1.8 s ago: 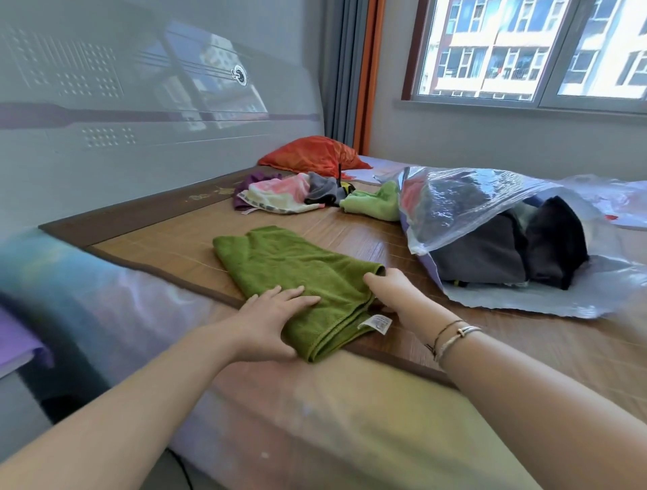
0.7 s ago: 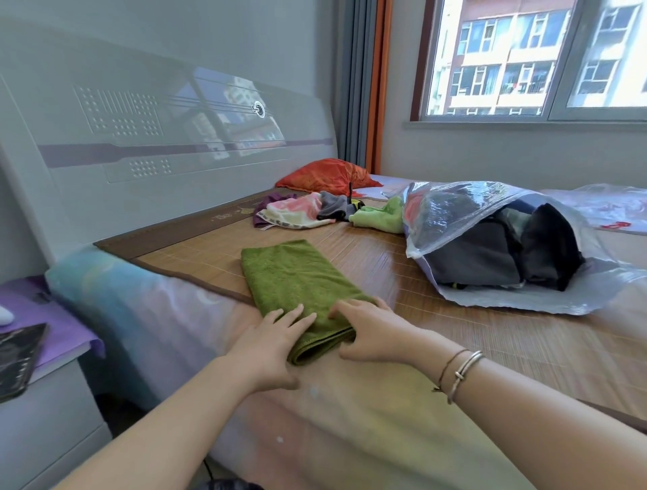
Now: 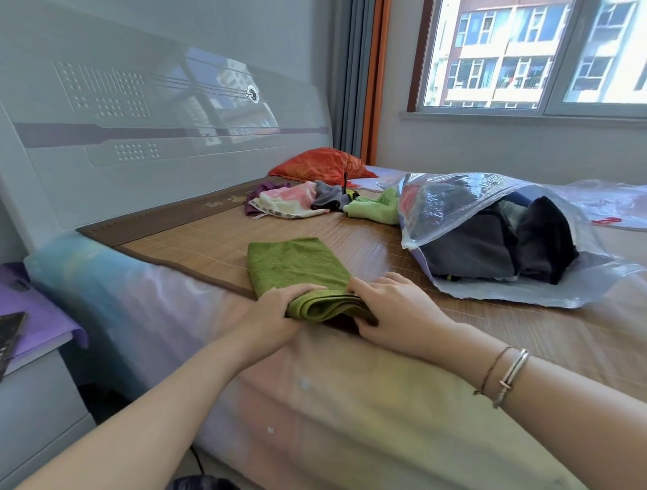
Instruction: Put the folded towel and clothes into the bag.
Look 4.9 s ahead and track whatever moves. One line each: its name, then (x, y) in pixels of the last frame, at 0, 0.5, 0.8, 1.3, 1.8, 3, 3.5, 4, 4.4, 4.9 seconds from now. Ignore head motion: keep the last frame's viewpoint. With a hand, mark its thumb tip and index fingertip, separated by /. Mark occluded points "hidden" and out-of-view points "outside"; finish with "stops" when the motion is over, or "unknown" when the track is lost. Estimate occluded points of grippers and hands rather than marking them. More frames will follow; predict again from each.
olive green towel: (301, 278) (324, 278) (314, 301) (343, 303) (496, 278) hidden (465, 241) stops
clear plastic storage bag: (505, 237) (505, 237) (505, 237) (505, 237) (505, 237) (497, 246) (500, 242) (487, 233) stops
left hand: (306, 317)/(330, 293) (292, 243)/(293, 252) (276, 261)/(260, 280) (326, 254)/(309, 259) (495, 230)/(484, 220) (408, 245)/(399, 249) (419, 244)/(398, 244) (302, 247)/(295, 247) (302, 231)/(295, 215) (297, 217)/(303, 218)
right hand: (357, 320)/(358, 303) (356, 235)/(355, 238) (341, 261)/(350, 263) (378, 279)/(377, 281) (544, 261)/(549, 246) unknown

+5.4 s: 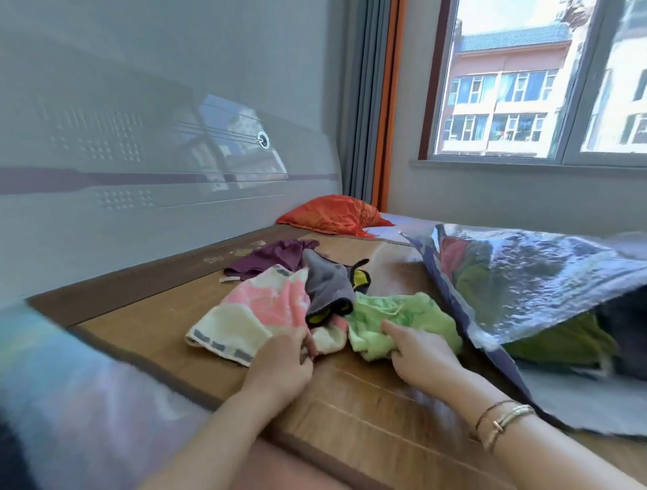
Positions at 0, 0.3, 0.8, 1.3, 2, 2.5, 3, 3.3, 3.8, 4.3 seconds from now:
light green lettered towel: (402, 321) (506, 444) outside outside (593, 353) (572, 317) (548, 305) (600, 342) stops
pink and cream towel: (261, 315) (247, 349) (256, 345) stops
gray and yellow cloth: (331, 285) (335, 305) (335, 305) (335, 305) (335, 305) (335, 305) (335, 305) (335, 305) (327, 304) (473, 372)
clear plastic storage bag: (546, 308) (546, 308) (546, 308) (546, 308) (568, 321) (587, 328) (582, 319) (599, 323) stops
left hand: (307, 353)/(316, 351) (345, 459)/(343, 389) outside outside/(620, 321) (523, 346)/(547, 311) (493, 365)/(506, 372) (501, 352)/(489, 357) (425, 390)/(407, 376) (324, 407)/(318, 364) (471, 421)/(425, 350)
right hand: (394, 344)/(377, 315) (505, 459)/(460, 417) outside outside (603, 317)/(617, 315) (503, 342)/(514, 305) (495, 334)/(487, 316) (505, 388)/(502, 398) (347, 332)/(346, 317) (534, 323)/(529, 333)

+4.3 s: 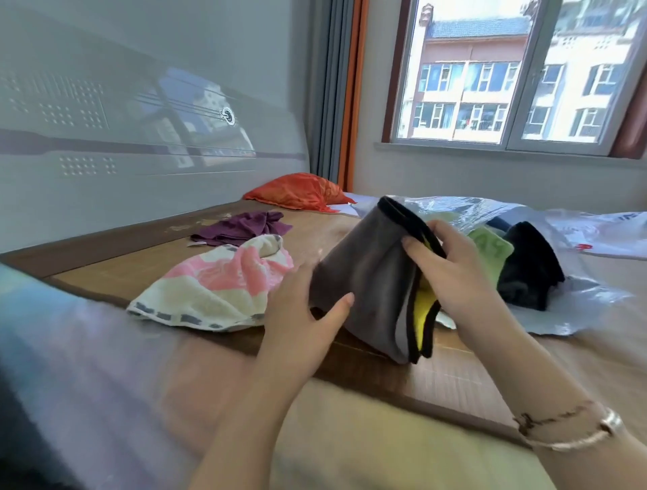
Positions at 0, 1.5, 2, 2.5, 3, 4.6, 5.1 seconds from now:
gray and yellow cloth: (379, 281) (376, 223) (368, 367) (344, 353) (350, 361) (449, 275) (440, 265)
clear plastic storage bag: (505, 258) (505, 258) (505, 258) (505, 258) (505, 258) (513, 247) (505, 247)
left hand: (359, 291)/(338, 257) (313, 96)/(310, 102) (290, 336)/(306, 334) (296, 322)/(274, 316) (310, 336)/(277, 313) (413, 242)/(402, 261) (406, 266)/(411, 264)
right hand: (404, 232)/(403, 240) (477, 114)/(469, 129) (441, 350)/(453, 367) (393, 314)/(392, 280) (396, 349)/(396, 332) (411, 234)/(422, 223) (408, 283)/(403, 259)

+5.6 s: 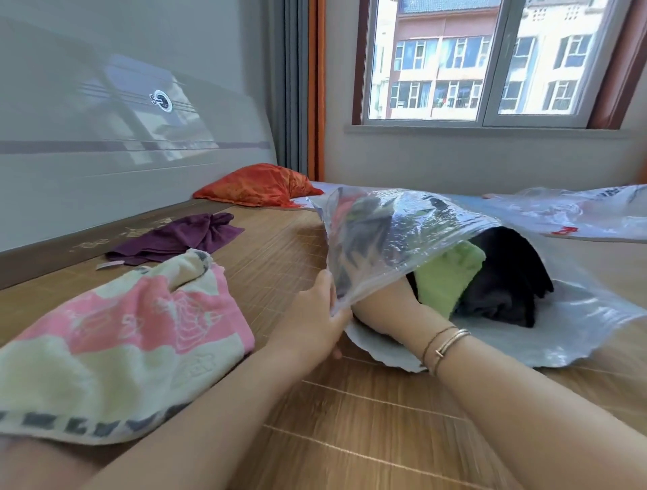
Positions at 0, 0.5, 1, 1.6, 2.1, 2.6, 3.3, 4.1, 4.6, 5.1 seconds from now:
pink and cream towel: (126, 349) (115, 341) (129, 334) (142, 356) (159, 382) (109, 314) outside outside outside outside
gray and yellow cloth: (372, 265) (401, 291) stops
clear plastic storage bag: (460, 273) (397, 266) stops
left hand: (351, 297)/(336, 302) (238, 362)/(235, 366) (157, 390)/(159, 395) (48, 418)/(32, 396) outside unknown
right hand: (330, 290)/(334, 269) (342, 382)/(335, 382) (237, 402)/(224, 363) (221, 425)/(208, 399) (161, 355)/(131, 332) (85, 183)/(69, 155) unknown

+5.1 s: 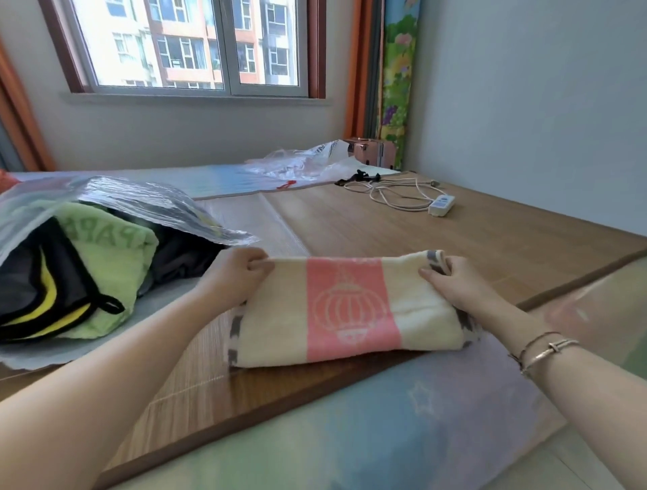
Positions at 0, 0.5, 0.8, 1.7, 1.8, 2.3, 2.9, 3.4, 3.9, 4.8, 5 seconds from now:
pink and cream towel: (346, 308) (346, 301) (341, 305) (372, 307) (398, 300) (383, 316) (79, 308) (142, 264) (149, 262) (135, 251) (136, 254)
clear plastic storage bag: (106, 261) (106, 261) (106, 261) (106, 261) (106, 261) (106, 261) (106, 261) (119, 253) (108, 266) (77, 254) (75, 258)
left hand: (268, 259)/(262, 276) (326, 289)/(319, 271) (287, 295)/(265, 282) (347, 232)/(334, 222) (407, 227)/(388, 228) (389, 307)/(396, 303) (69, 300)/(50, 276) (105, 264)/(91, 229) (213, 284)/(204, 245) (192, 255)/(179, 227) (194, 258)/(186, 228)
right hand: (418, 269)/(416, 264) (413, 267)/(419, 243) (317, 291)/(328, 270) (435, 267)/(430, 280) (465, 266)/(445, 289) (399, 303)/(392, 305) (169, 270)/(177, 262) (218, 238)/(236, 222) (236, 253)/(237, 253) (223, 256)/(215, 255) (224, 256)/(217, 251)

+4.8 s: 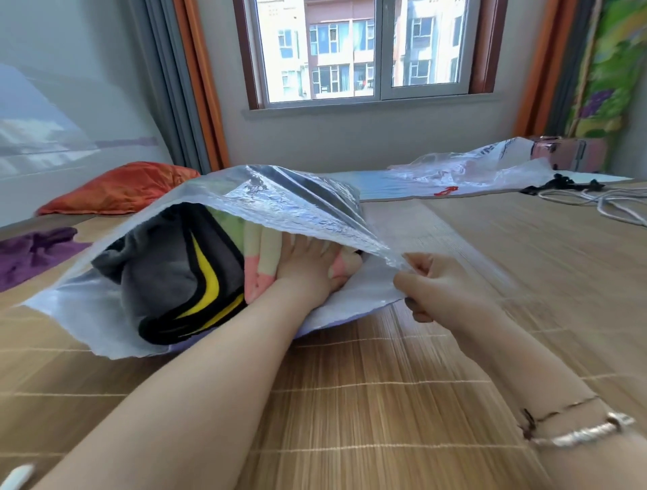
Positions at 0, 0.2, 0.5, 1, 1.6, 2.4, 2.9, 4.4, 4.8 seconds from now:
pink and cream towel: (288, 258) (290, 262) (293, 261) (283, 282) (19, 203) stops
purple patterned towel: (35, 253) (35, 253) (35, 253) (35, 253) (35, 253) (26, 273) outside outside outside
clear plastic storage bag: (233, 253) (230, 256) (231, 256) (252, 256) (313, 221) stops
left hand: (348, 271)/(336, 233) (353, 277)/(347, 235) (355, 277)/(349, 232) (297, 333)/(331, 295) outside outside outside unknown
right hand: (404, 284)/(395, 281) (406, 284)/(399, 276) (408, 282)/(407, 268) (414, 319)/(416, 313) outside outside outside outside outside

